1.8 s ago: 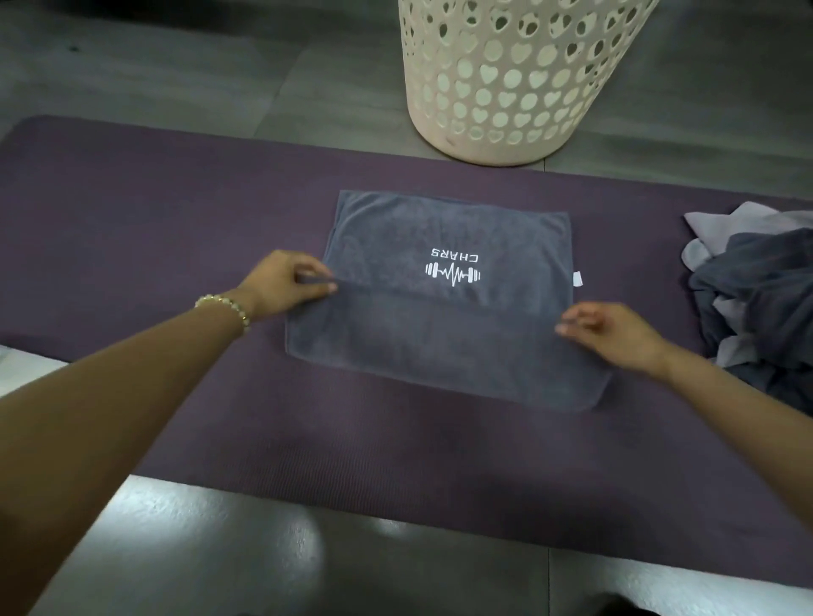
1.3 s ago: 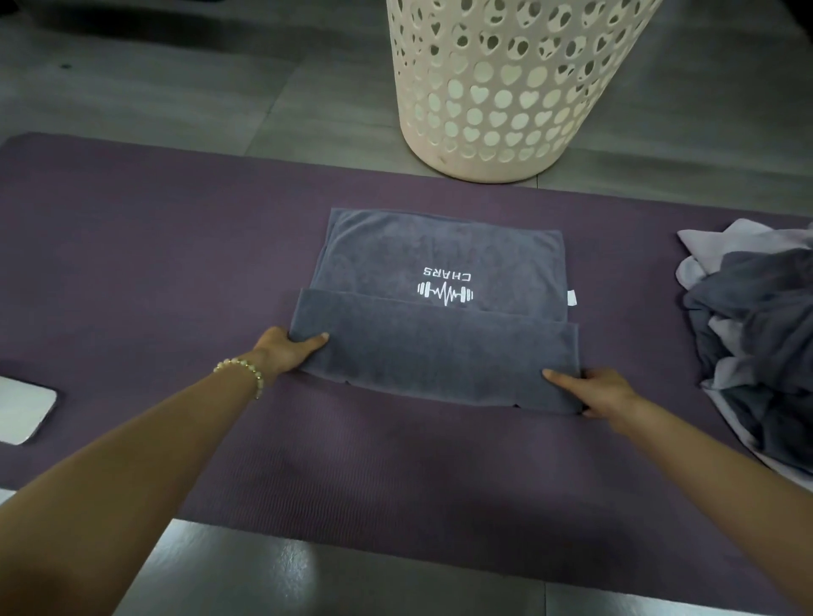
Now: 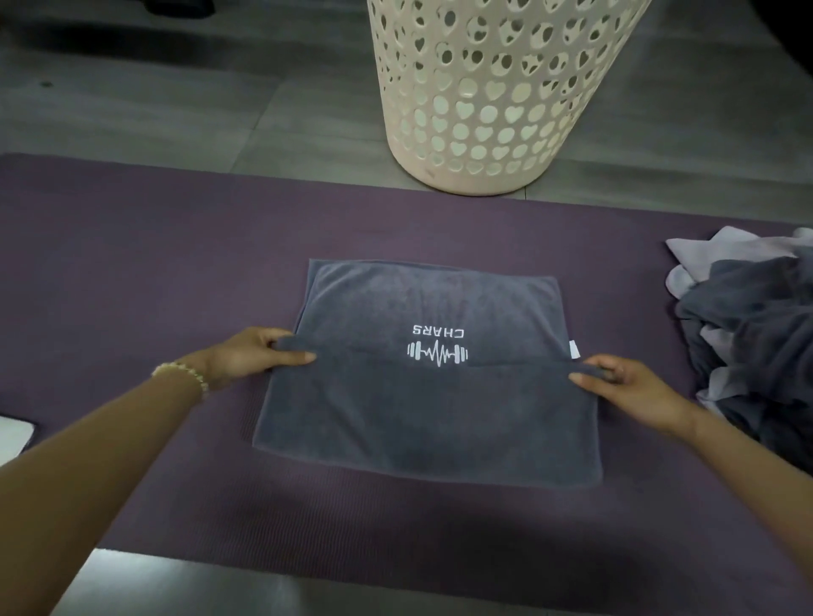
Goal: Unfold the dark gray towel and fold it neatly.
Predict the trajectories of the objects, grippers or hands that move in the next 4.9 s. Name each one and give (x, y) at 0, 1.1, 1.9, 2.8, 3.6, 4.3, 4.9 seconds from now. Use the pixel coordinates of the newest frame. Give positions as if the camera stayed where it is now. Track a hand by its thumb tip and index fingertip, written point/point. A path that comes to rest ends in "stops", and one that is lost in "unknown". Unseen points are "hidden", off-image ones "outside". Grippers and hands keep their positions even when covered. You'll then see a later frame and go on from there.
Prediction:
dark gray towel with white logo: (432, 371) (434, 332) (434, 332) (433, 335) (433, 336) (429, 337) (437, 341)
left hand: (316, 358)/(317, 350) (329, 267)/(320, 285) (293, 343)/(286, 367) (306, 273)/(308, 284) (394, 354)/(377, 323) (421, 289)/(415, 263) (329, 302)/(304, 273)
right hand: (569, 382)/(570, 381) (551, 290)/(557, 298) (577, 361)/(585, 385) (559, 285)/(561, 293) (484, 360)/(503, 336) (441, 285)/(452, 260) (516, 294)/(535, 269)

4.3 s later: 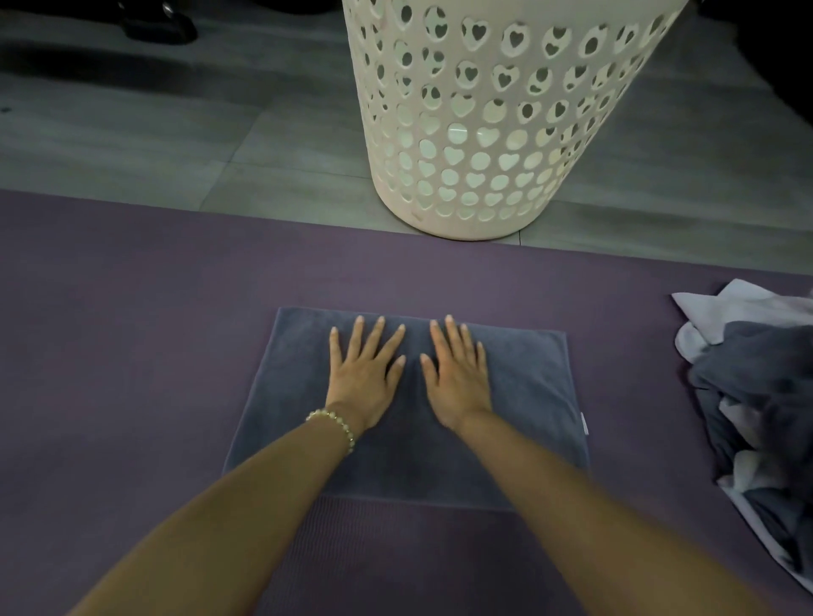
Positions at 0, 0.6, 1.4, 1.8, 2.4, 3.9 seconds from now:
dark gray towel with white logo: (413, 409) (422, 412) (434, 411) (454, 409) (502, 420) (502, 417)
left hand: (404, 356)/(398, 320) (298, 365)/(271, 331) (325, 433)/(320, 368) (334, 370)/(338, 341) (482, 417)/(464, 359) (478, 357)/(460, 317)
right hand: (426, 349)/(440, 317) (512, 356)/(532, 326) (299, 371)/(311, 351) (390, 370)/(379, 351) (539, 389)/(547, 378) (511, 364)/(513, 328)

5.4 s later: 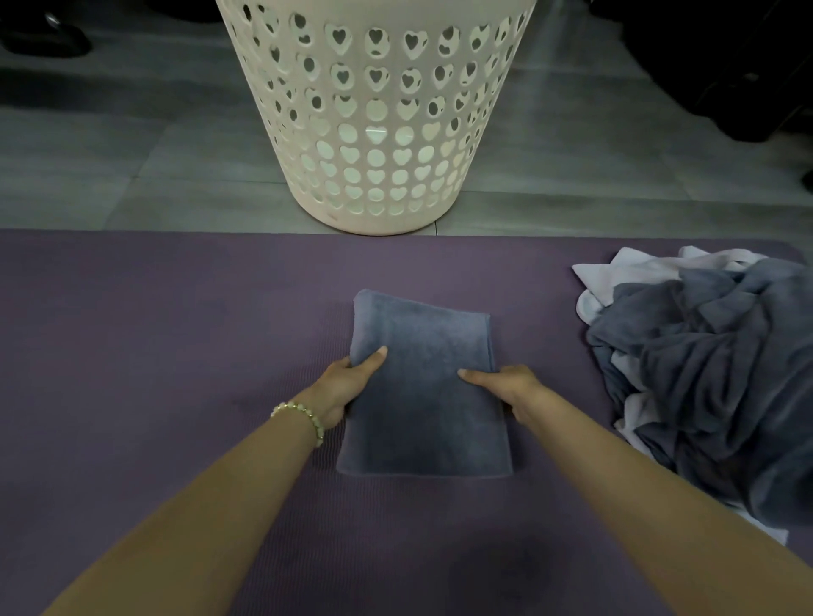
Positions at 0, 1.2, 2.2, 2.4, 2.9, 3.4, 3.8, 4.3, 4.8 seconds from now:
dark gray towel with white logo: (423, 387) (384, 309) (417, 459) (411, 479) (410, 461) (404, 470) (408, 464) (401, 454) (246, 388)
left hand: (390, 348)/(385, 363) (320, 257)/(313, 286) (359, 435)/(348, 441) (347, 459)/(348, 472) (361, 432)/(359, 410) (381, 448)/(381, 421) (358, 436)/(326, 409) (334, 424)/(345, 451) (96, 369)/(127, 389)
right hand: (453, 373)/(474, 379) (423, 271)/(424, 289) (459, 433)/(455, 425) (448, 447)/(446, 446) (435, 425)/(450, 427) (415, 460)/(416, 425) (436, 444)/(466, 400) (428, 473)/(426, 455) (189, 390)/(230, 372)

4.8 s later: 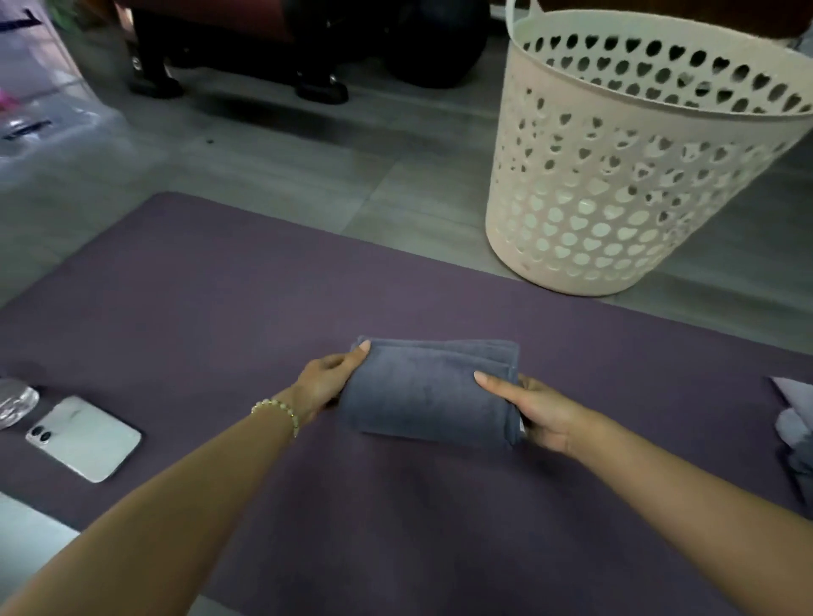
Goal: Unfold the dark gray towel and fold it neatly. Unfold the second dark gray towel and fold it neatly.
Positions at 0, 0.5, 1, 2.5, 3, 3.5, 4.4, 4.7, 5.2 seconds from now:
dark gray towel with white logo: (432, 391) (351, 260) (351, 302) (336, 293) stops
dark gray towel with white logo: hidden hidden hidden outside outside outside (684, 502) (614, 494) (475, 483)
left hand: (371, 342)/(373, 362) (300, 379)/(288, 369) (299, 378)/(286, 363) outside outside (650, 195)/(662, 229) (424, 359)/(434, 398) (353, 380)/(353, 393) (202, 476)/(184, 510)
right hand: (481, 382)/(464, 376) (355, 235)/(353, 235) (358, 285)/(381, 301) outside outside (735, 279)/(689, 303) (444, 433)/(434, 416) (447, 393)/(439, 406) (372, 407)/(384, 394)

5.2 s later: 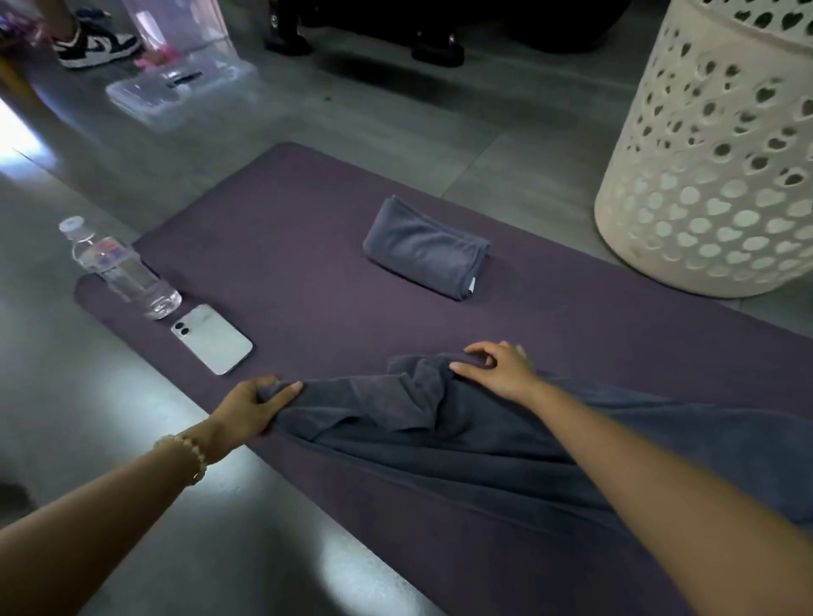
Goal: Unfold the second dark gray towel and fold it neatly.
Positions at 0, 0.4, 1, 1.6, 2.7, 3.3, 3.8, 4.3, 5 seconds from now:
dark gray towel with white logo: (546, 451) (516, 448) (466, 361) (518, 391) (582, 400) (507, 375) (490, 378) (495, 354) (409, 356)
left hand: (303, 384)/(287, 407) (294, 384)/(304, 397) (259, 316)/(266, 322) (585, 433)/(574, 433) outside (597, 414)/(595, 437) (581, 396)/(580, 416) (427, 273)/(443, 295) (278, 332)/(284, 342)
right hand: (452, 360)/(464, 353) (402, 368)/(414, 375) (430, 189)/(434, 184) (659, 410)/(659, 394) (790, 539)/(777, 530) (799, 425)/outside (751, 380)/(757, 407) (590, 189)/(580, 212) (416, 228)/(420, 234)

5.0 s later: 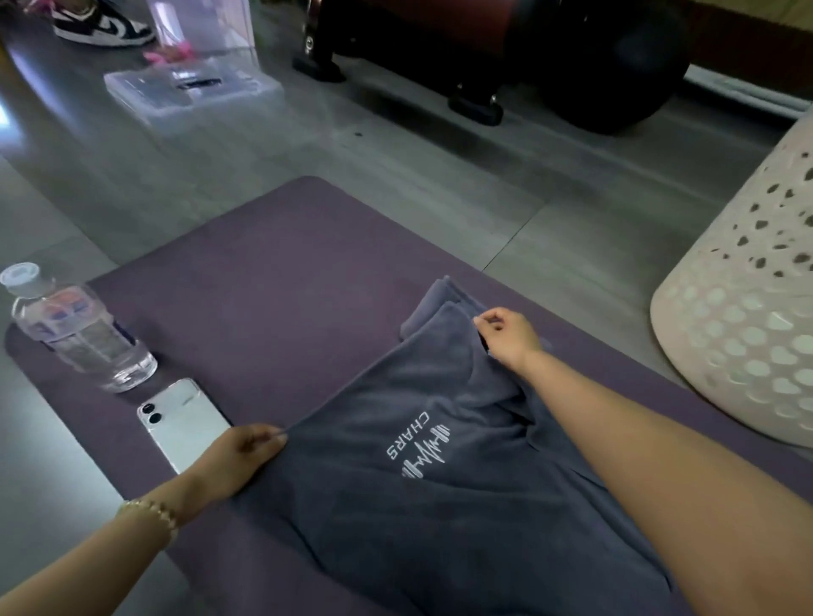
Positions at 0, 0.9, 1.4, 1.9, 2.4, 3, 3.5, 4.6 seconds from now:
dark gray towel with white logo: (457, 495) (470, 494) (511, 489) outside hidden outside (751, 579) outside
left hand: (286, 438)/(292, 453) (292, 455)/(285, 454) (377, 393)/(366, 402) outside/(753, 236) unknown
right hand: (472, 320)/(475, 327) (444, 312)/(467, 331) (522, 292)/(523, 302) outside unknown

